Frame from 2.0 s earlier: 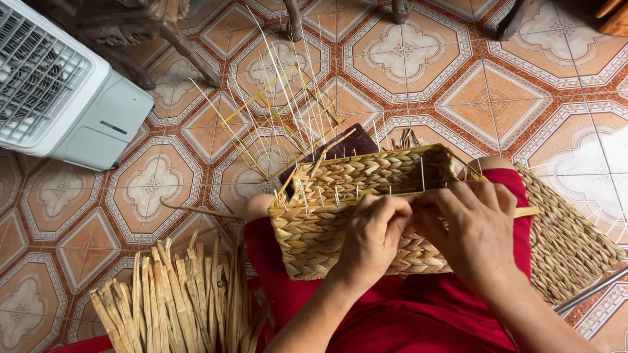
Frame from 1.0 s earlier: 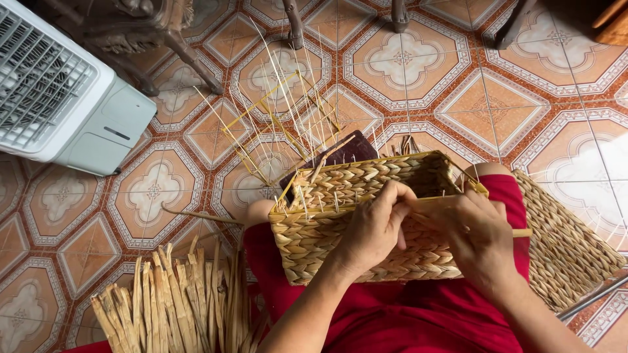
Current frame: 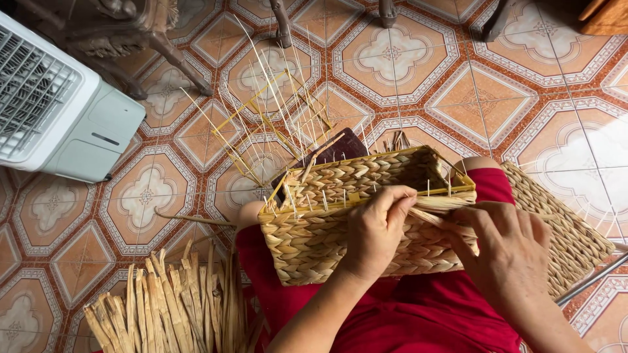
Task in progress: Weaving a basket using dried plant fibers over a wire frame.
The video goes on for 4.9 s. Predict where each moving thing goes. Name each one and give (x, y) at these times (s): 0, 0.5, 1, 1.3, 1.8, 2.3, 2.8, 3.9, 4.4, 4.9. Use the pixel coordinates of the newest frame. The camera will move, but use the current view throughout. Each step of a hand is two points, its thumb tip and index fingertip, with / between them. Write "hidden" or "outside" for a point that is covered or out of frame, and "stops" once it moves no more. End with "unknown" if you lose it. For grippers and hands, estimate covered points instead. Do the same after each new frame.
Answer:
left hand: (414, 199)/(412, 194) (404, 197)/(404, 196) (413, 196)/(406, 198) (416, 206)/(411, 200) (421, 205)/(420, 197) (431, 203)/(434, 201) (405, 200)/(397, 185) (440, 197)/(439, 199) (438, 193)/(440, 188) (444, 213)/(433, 183)
right hand: (448, 240)/(465, 214) (455, 238)/(458, 222) (432, 249)/(430, 217) (442, 216)/(441, 182) (438, 215)/(444, 186) (459, 225)/(473, 182) (465, 217)/(485, 203) (449, 224)/(456, 204) (475, 212)/(495, 202) (468, 236)/(457, 211)

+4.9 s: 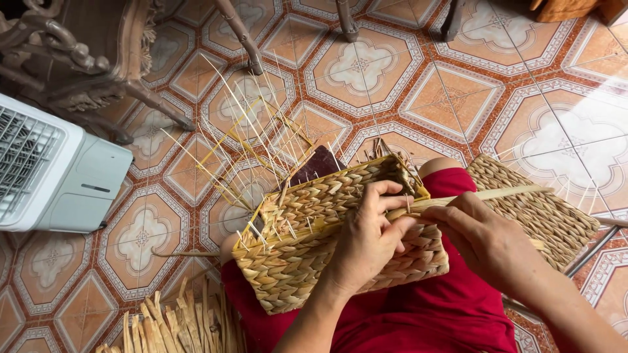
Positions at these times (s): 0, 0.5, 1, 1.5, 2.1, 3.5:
left hand: (412, 217)/(399, 189) (419, 205)/(410, 204) (411, 205)/(407, 205) (412, 217)/(406, 212) (414, 224)/(413, 218) (422, 227)/(417, 209)
right hand: (440, 236)/(426, 212) (541, 162)/(538, 148) (584, 211)/(526, 194) (609, 192)/(574, 188) (429, 215)/(435, 200) (439, 167)/(443, 167)

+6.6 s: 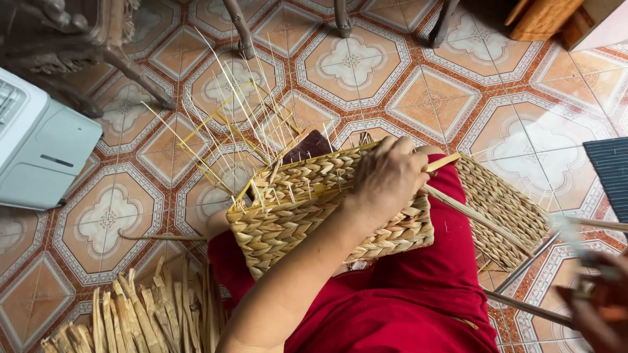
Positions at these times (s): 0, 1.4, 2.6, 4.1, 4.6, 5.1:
large metal scissors: (587, 270) (446, 180) (423, 179) (396, 183) (359, 189) (354, 188)
left hand: (427, 180)/(418, 167) (403, 169)/(397, 158) (377, 167)/(369, 167) (300, 165)/(286, 152) (311, 174)/(310, 170) (306, 179)/(299, 180)
right hand: (590, 285)/(604, 246) (453, 215)/(430, 172) (431, 212)/(406, 170) (408, 219)/(395, 171) (364, 215)/(351, 175) (356, 217)/(348, 176)

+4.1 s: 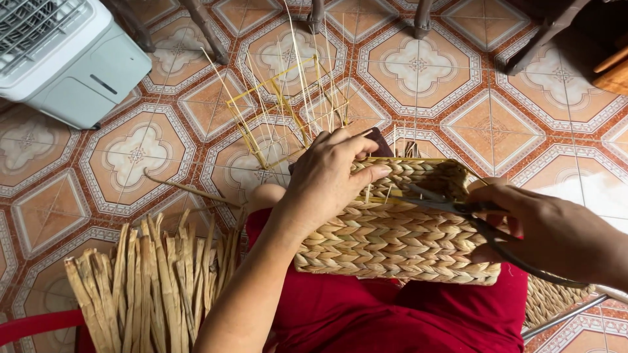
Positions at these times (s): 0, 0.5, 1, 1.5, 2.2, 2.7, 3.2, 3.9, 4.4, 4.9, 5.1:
rectangular woven fiber basket: (394, 221) (396, 222) (396, 223) (402, 225) (399, 229) (398, 228) (398, 228) (414, 229) (415, 229) (409, 225) (413, 212)
large metal scissors: (469, 214) (429, 209) (424, 207) (450, 198) (399, 202) (367, 197) (373, 201) (356, 252) (348, 244) (368, 253) (365, 244)
left hand: (388, 171)/(375, 153) (387, 181)/(386, 176) (377, 184)/(368, 183) (340, 156)/(333, 149) (349, 168)/(346, 167) (270, 175)/(270, 166) (290, 202)/(291, 194) (325, 201)/(313, 195) (328, 200)/(313, 194) (358, 191)/(357, 175) (368, 186)/(369, 178)
right hand: (475, 255)/(469, 201) (430, 238)/(422, 192) (420, 238)/(418, 192) (446, 236)/(444, 185) (399, 233)/(392, 192) (370, 229)/(365, 187) (377, 228)/(370, 189) (371, 269)/(351, 229) (368, 270)/(342, 220) (387, 274)/(362, 230) (383, 258)/(360, 215)

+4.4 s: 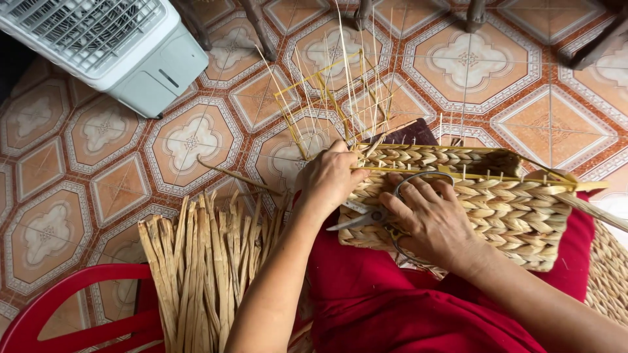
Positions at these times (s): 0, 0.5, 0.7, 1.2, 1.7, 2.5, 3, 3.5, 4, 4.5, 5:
rectangular woven fiber basket: (453, 207) (448, 201) (452, 190) (441, 187) (436, 185) (434, 192) (437, 192) (426, 187) (429, 191) (427, 183) (476, 187)
large metal scissors: (385, 216) (404, 225) (401, 216) (462, 226) (477, 214) outside hidden hidden hidden hidden hidden
left hand: (366, 174)/(352, 169) (398, 164)/(398, 149) (408, 161)/(409, 155) (432, 159)/(433, 145) (462, 172)/(434, 178) (529, 188)/(524, 183) (534, 141)/(535, 133) (525, 158)/(543, 139) (530, 168)/(545, 155) (555, 155)/(556, 141) (412, 147)/(422, 121)
right hand: (403, 243)/(380, 192) (421, 247)/(400, 201) (419, 231)/(399, 186) (458, 249)/(463, 200) (487, 238)/(478, 186) (621, 270)/outside unknown

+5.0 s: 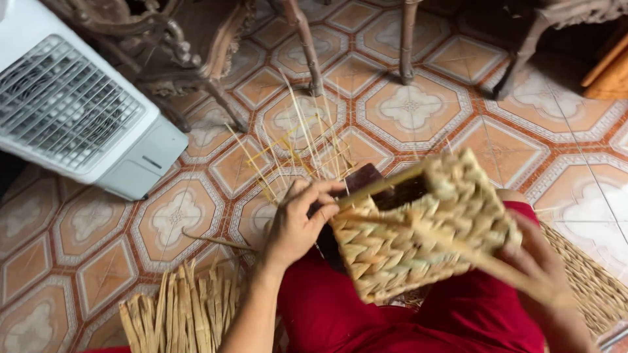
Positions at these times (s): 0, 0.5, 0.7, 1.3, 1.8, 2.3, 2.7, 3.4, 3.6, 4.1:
rectangular woven fiber basket: (424, 226) (390, 263) (396, 264) (384, 265) (387, 265) (391, 265) (391, 265) (388, 259) (386, 260) (394, 262)
left hand: (338, 208)/(339, 187) (335, 265)/(330, 255) (329, 276)/(325, 271) (348, 278)/(346, 258) (336, 267)/(338, 263) (355, 285)/(347, 280) (349, 278)/(346, 281) (355, 294)/(349, 288) stops
right hand: (504, 248)/(504, 216) (440, 272)/(439, 246) (354, 262)/(352, 228) (376, 273)/(381, 239) (422, 310)/(412, 297) (512, 155)/(483, 140) (575, 154)/(563, 157) (363, 280)/(352, 259) (370, 283)/(356, 259) (355, 257)/(343, 263)

